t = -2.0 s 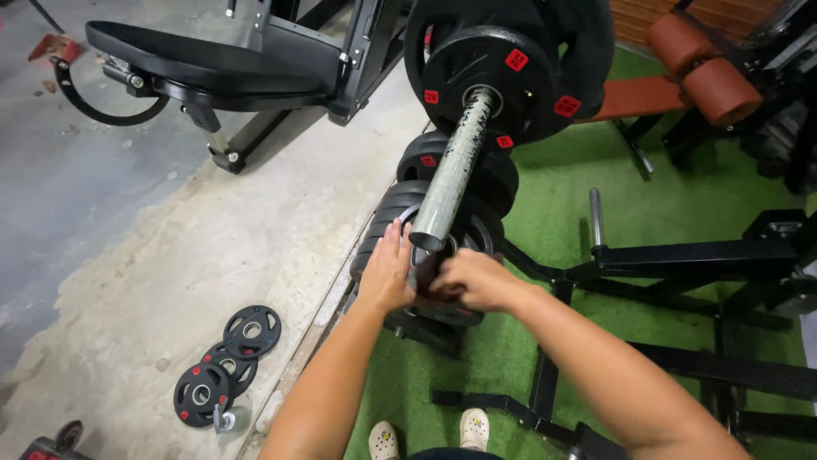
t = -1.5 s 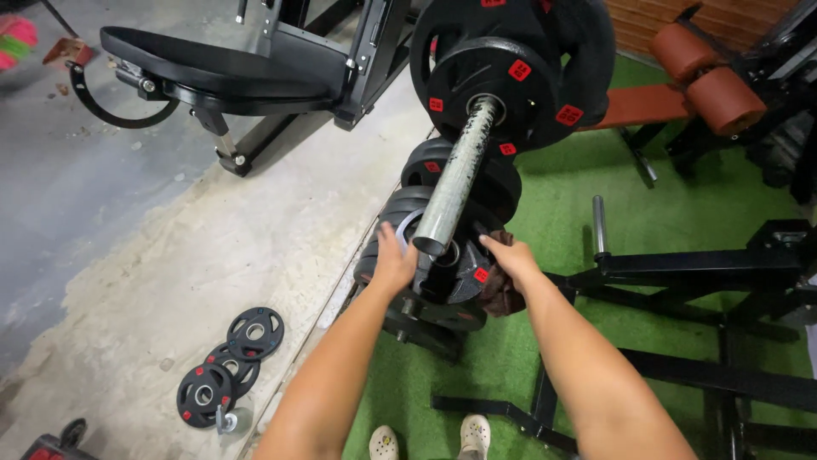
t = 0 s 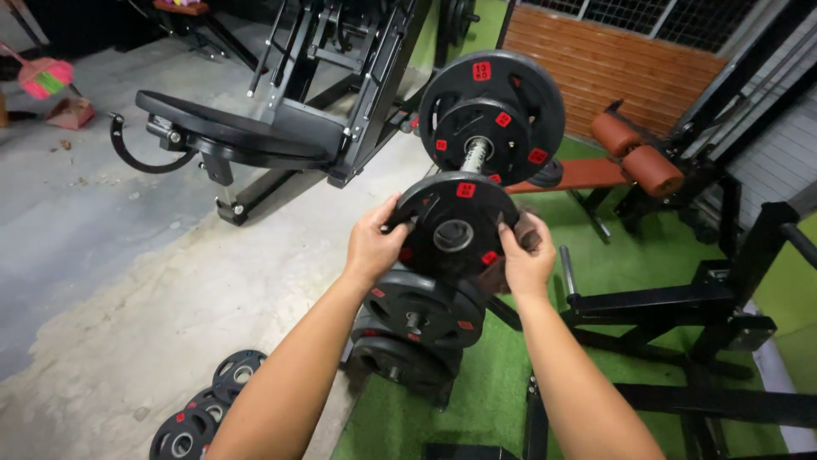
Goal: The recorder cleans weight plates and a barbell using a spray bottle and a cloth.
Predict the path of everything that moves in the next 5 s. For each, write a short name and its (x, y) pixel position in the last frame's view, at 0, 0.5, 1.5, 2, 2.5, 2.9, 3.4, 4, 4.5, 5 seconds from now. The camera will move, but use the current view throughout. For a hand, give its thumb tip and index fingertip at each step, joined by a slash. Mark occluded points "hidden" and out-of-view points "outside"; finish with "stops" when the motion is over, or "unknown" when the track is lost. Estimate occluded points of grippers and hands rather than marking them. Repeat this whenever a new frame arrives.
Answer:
black weight plate with red labels: (453, 235) (454, 205) (494, 199) (499, 130) stops
black weight plate with blue labels: (241, 374) (241, 374) (241, 374) (241, 374) (241, 374) (241, 374) (241, 374) (241, 374) (274, 364) (300, 362)
brown cloth: (511, 256) (521, 229) (522, 233) (514, 295) (469, 375) (375, 407) (296, 389) (301, 360) (305, 353) (321, 387)
left hand: (407, 225)/(398, 192) (412, 210)/(422, 190) (441, 224)/(456, 203) (419, 257)/(439, 226) (447, 347)/(436, 340) (352, 380)/(343, 387) (277, 385)/(266, 393) (261, 367)/(244, 366) (256, 354)/(245, 357) (285, 359)/(275, 349)
right hand: (503, 224)/(517, 217) (507, 239)/(528, 210) (519, 260)/(502, 224) (505, 278)/(499, 242) (462, 357)/(448, 339) (366, 381)/(355, 384) (290, 367)/(291, 372) (284, 348)/(303, 341) (292, 358)/(308, 345) (314, 372)/(316, 366)

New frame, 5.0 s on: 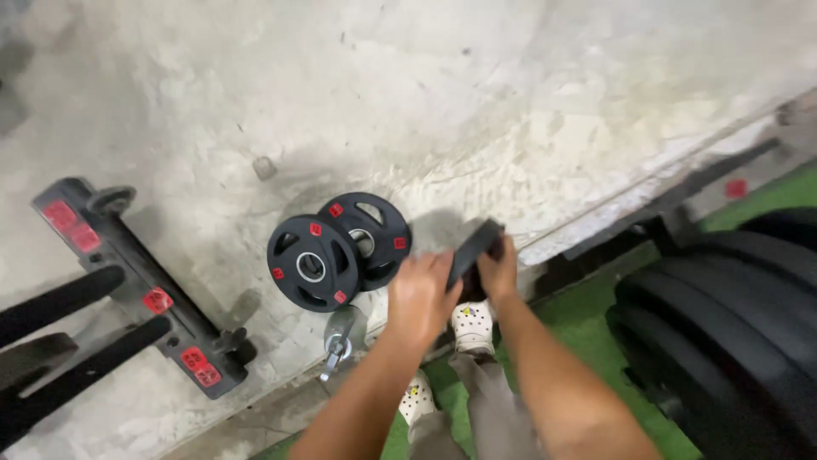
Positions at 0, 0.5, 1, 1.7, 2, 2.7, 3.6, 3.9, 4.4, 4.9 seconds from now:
black weight plate with blue labels: (471, 253) outside outside hidden hidden hidden hidden hidden hidden hidden
brown cloth: (477, 279) outside outside hidden outside hidden hidden hidden hidden hidden
left hand: (457, 285)/(449, 252) outside unknown
right hand: (478, 251)/(485, 238) outside/(511, 458) outside unknown

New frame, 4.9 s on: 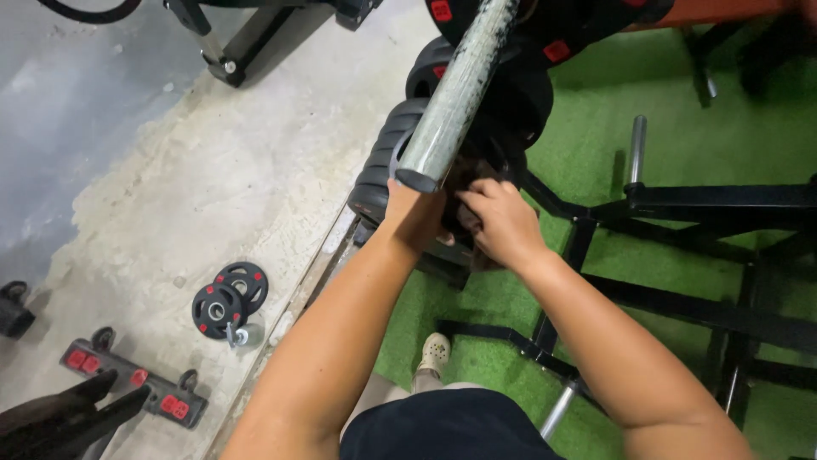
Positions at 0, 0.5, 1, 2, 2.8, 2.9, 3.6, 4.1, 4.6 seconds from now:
black weight plate with blue labels: (457, 172) (453, 175) (456, 168) (448, 170) (437, 168) (437, 169) (442, 169) (441, 156) (418, 163)
brown cloth: (468, 211) (483, 131) (454, 253) (473, 249) (467, 227) (480, 243) (497, 178) (506, 191) (490, 179)
left hand: (447, 237)/(455, 153) (445, 250)/(449, 153) (433, 206)/(424, 166) (440, 242)/(425, 166) (437, 233)/(417, 170) (442, 241)/(417, 170) (454, 245)/(421, 166) (471, 205)/(458, 159) (414, 193)/(418, 178)
right hand: (471, 216)/(459, 195) (463, 133)/(473, 112) (453, 241)/(454, 223) (463, 224)/(457, 211) (477, 239)/(461, 225) (475, 238)/(462, 226) (500, 184)/(488, 162) (515, 195)/(506, 167) (490, 200)/(477, 182)

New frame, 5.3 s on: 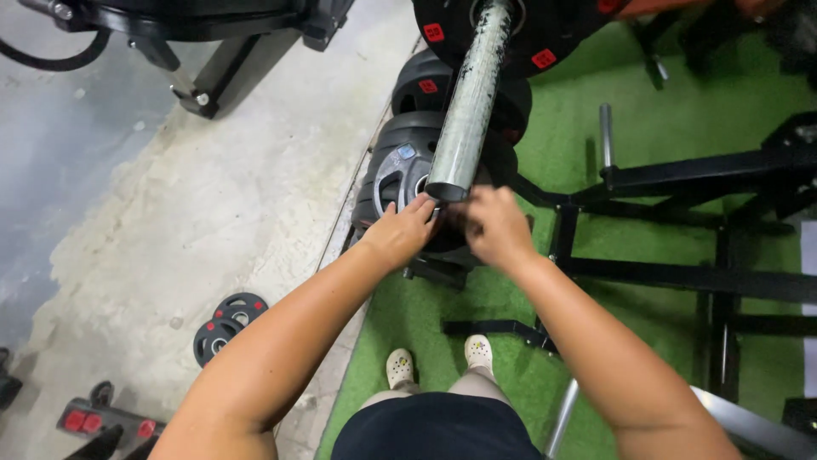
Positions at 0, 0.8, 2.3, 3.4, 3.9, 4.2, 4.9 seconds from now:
brown cloth: (465, 215) (463, 204) (474, 217) (462, 146) (474, 221) (479, 144) (409, 198)
left hand: (423, 234)/(435, 215) (426, 254)/(437, 202) (465, 249)/(421, 187) (475, 250)/(432, 185) (456, 249)/(431, 184) (461, 250)/(386, 191) (453, 238)/(384, 196)
right hand: (472, 218)/(460, 200) (469, 206)/(463, 185) (476, 241)/(461, 198) (428, 169)/(421, 154) (489, 225)/(464, 210) (455, 160)/(466, 127) (427, 231)/(404, 215)

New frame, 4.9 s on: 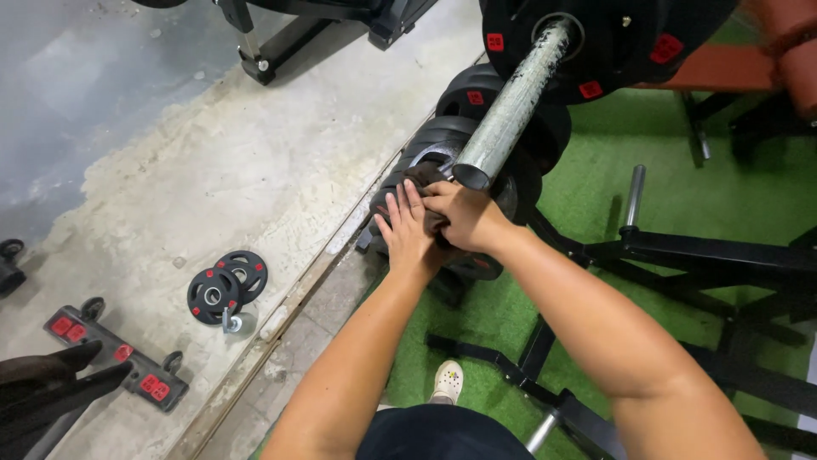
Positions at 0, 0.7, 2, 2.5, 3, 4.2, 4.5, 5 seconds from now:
black weight plate with blue labels: (460, 194) (456, 193) (453, 192) (436, 189) (450, 177) stops
brown cloth: (428, 189) (467, 228) (486, 140) (438, 140) (417, 202) (456, 167) (455, 173) (469, 195)
left hand: (462, 240)/(406, 183) (438, 225)/(413, 176) (457, 257)/(410, 180) (424, 245)/(404, 156) (450, 153)/(459, 151) (418, 226)/(441, 160) (423, 228)/(434, 165) (421, 199)/(437, 161)
right hand: (437, 224)/(419, 205) (484, 260)/(462, 243) (454, 162)/(453, 140) (441, 175)/(436, 146) (401, 213)/(390, 192) (468, 180)/(454, 157) (453, 192)/(453, 188) (476, 161)/(471, 163)

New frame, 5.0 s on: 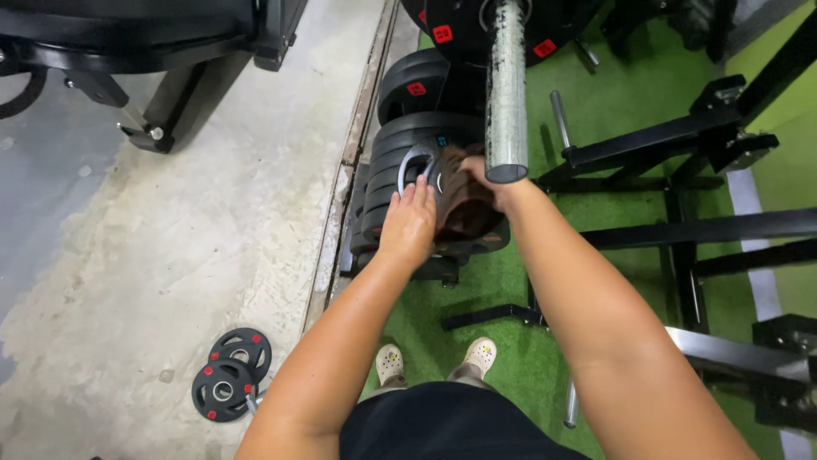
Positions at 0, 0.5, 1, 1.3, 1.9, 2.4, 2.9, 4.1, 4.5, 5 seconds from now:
black weight plate with blue labels: (449, 188) (450, 189) (455, 185) (446, 189) (466, 198) (469, 190) (535, 221) (460, 185) stops
brown cloth: (465, 202) (458, 158) (474, 159) (452, 188) (534, 227) (514, 266) (526, 299) (508, 200) (481, 254) (478, 248)
left hand: (424, 226)/(427, 183) (441, 250)/(430, 186) (440, 251)/(429, 184) (432, 249)/(426, 190) (471, 249)/(482, 198) (502, 238)/(495, 175) (526, 225)/(513, 202) (442, 189)/(421, 166) (455, 187)/(428, 159) (444, 203)/(434, 164)
right hand: (460, 167)/(452, 170) (461, 183)/(460, 151) (486, 167)/(489, 155) (462, 224)/(454, 208) (551, 215)/(545, 193) (525, 251)/(515, 240) (562, 226)/(521, 228) (517, 212)/(503, 185) (502, 270)/(477, 245) (486, 274)/(460, 241)

